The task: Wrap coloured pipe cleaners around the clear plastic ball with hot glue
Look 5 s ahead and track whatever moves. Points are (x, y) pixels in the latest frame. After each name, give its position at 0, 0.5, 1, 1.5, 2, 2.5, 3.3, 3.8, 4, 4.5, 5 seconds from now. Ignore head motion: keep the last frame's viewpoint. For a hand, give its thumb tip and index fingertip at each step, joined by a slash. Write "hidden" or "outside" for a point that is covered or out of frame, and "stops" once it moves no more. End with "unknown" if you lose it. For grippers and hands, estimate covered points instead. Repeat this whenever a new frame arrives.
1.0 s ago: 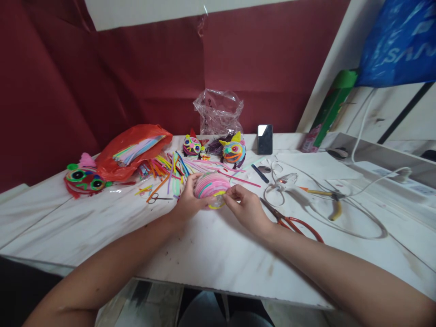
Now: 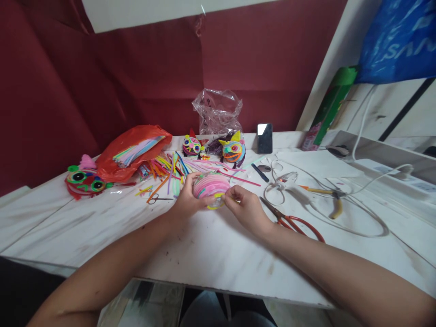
plastic ball wrapped in pink pipe cleaners: (212, 190) (210, 190) (212, 190) (213, 193) (207, 187) (209, 189) (210, 192) (206, 190) (207, 191) (207, 189) (179, 160)
bright yellow pipe cleaner: (219, 195) (217, 191) (218, 194) (223, 185) (209, 171) (218, 176) (218, 187) (219, 185) (219, 183) (220, 185) (179, 141)
left hand: (217, 199)/(202, 175) (211, 194)/(198, 175) (215, 197)/(202, 175) (210, 189)/(203, 179) (200, 180)/(201, 175) (204, 185)/(201, 179) (208, 191)/(201, 182) (205, 189)/(198, 180) (204, 188)/(197, 179) (207, 190)/(197, 178) (170, 155)/(173, 152)
right hand: (223, 197)/(227, 202) (223, 196)/(226, 201) (224, 195)/(229, 201) (234, 184)/(236, 180) (241, 177)/(246, 186) (243, 173)/(240, 166) (240, 186)/(241, 189) (237, 189)/(245, 194) (239, 180)/(243, 194) (239, 179)/(247, 191) (258, 159)/(262, 164)

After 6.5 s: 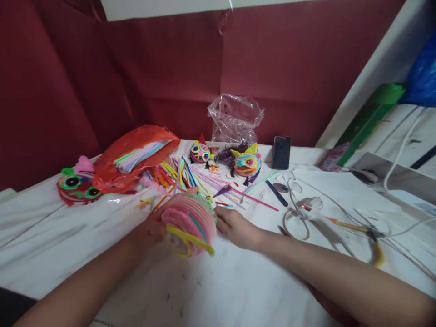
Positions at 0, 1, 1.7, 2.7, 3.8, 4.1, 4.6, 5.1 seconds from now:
plastic ball wrapped in pink pipe cleaners: hidden (194, 260) (190, 257) (195, 255) (194, 254) (195, 254) (194, 247) (207, 220)
bright yellow pipe cleaner: hidden (184, 296) (192, 292) (200, 286) (200, 285) (203, 286) (202, 269) (210, 205)
light pink pipe cleaner: (223, 205) (229, 226) hidden (258, 217) stops
right hand: (213, 218)/(217, 225) (246, 227)/(251, 237) unknown

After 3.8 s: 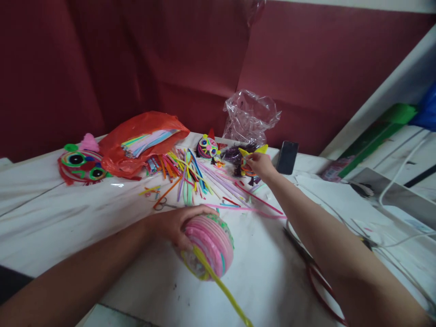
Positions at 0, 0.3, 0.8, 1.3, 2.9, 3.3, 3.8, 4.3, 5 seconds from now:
plastic ball wrapped in pink pipe cleaners: (207, 245) (208, 245) (206, 239) (220, 213) (247, 220) (248, 224) (240, 205) (231, 199) (234, 201)
bright yellow pipe cleaner: (214, 276) (216, 278) (215, 261) (225, 198) (263, 223) (264, 223) (263, 214) (232, 183) (238, 185)
white hot glue gun: (313, 212) (313, 212) (313, 212) (313, 212) (313, 212) (313, 212) (313, 212) (311, 212) (320, 199)
left hand: (187, 260)/(217, 220) (189, 260)/(218, 220) (187, 251)/(213, 212) (211, 208)/(218, 196) (252, 230)/(236, 197) (252, 237)/(237, 198) (244, 221)/(229, 183) (233, 200)/(225, 186) (234, 206)/(220, 182)
right hand: (238, 158)/(241, 161) (228, 184)/(225, 185) (232, 176)/(230, 180) (260, 235)/(255, 232) unknown

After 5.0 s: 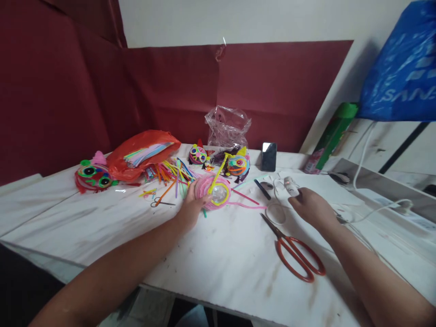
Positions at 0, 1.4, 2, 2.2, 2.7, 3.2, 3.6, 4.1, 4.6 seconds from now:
bright yellow pipe cleaner: (215, 179) (222, 184) (222, 186) (222, 185) (220, 184) (220, 183) (218, 183) (221, 185) (222, 186)
white hot glue gun: (292, 187) (262, 207) (261, 208) (262, 208) (263, 207) (263, 206) (264, 206) (261, 209) (260, 211)
left hand: (211, 195)/(203, 179) (216, 201)/(205, 182) stops
right hand: (292, 198)/(294, 200) (260, 221)/(255, 225) (260, 222)/(257, 228) (261, 222)/(258, 229) (262, 220)/(258, 227) (262, 222)/(258, 228) (263, 219)/(259, 228) (260, 224)/(256, 230) (259, 224)/(256, 231)

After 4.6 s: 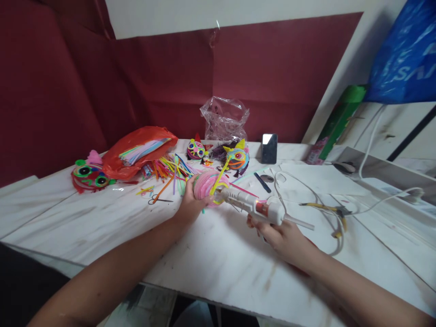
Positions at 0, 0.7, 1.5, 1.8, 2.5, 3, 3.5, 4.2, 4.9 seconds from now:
plastic ball wrapped in pink pipe cleaners: (210, 188) (209, 186) (205, 183) (208, 187) (215, 194) (216, 195) stops
bright yellow pipe cleaner: (218, 181) (211, 177) (203, 172) (207, 175) (224, 195) (226, 197) stops
white hot glue gun: (255, 206) (262, 200) (287, 176) (287, 181) (288, 191) stops
left hand: (213, 197)/(200, 176) (208, 194)/(199, 175) (204, 186)/(197, 173) (206, 189)/(200, 176) (218, 205)/(205, 178) (222, 207)/(208, 180) (222, 205)/(207, 181) (218, 203)/(205, 180) (218, 202)/(206, 182)
right hand: (255, 220)/(252, 226) (261, 214)/(256, 223) (282, 190)/(278, 191) unknown

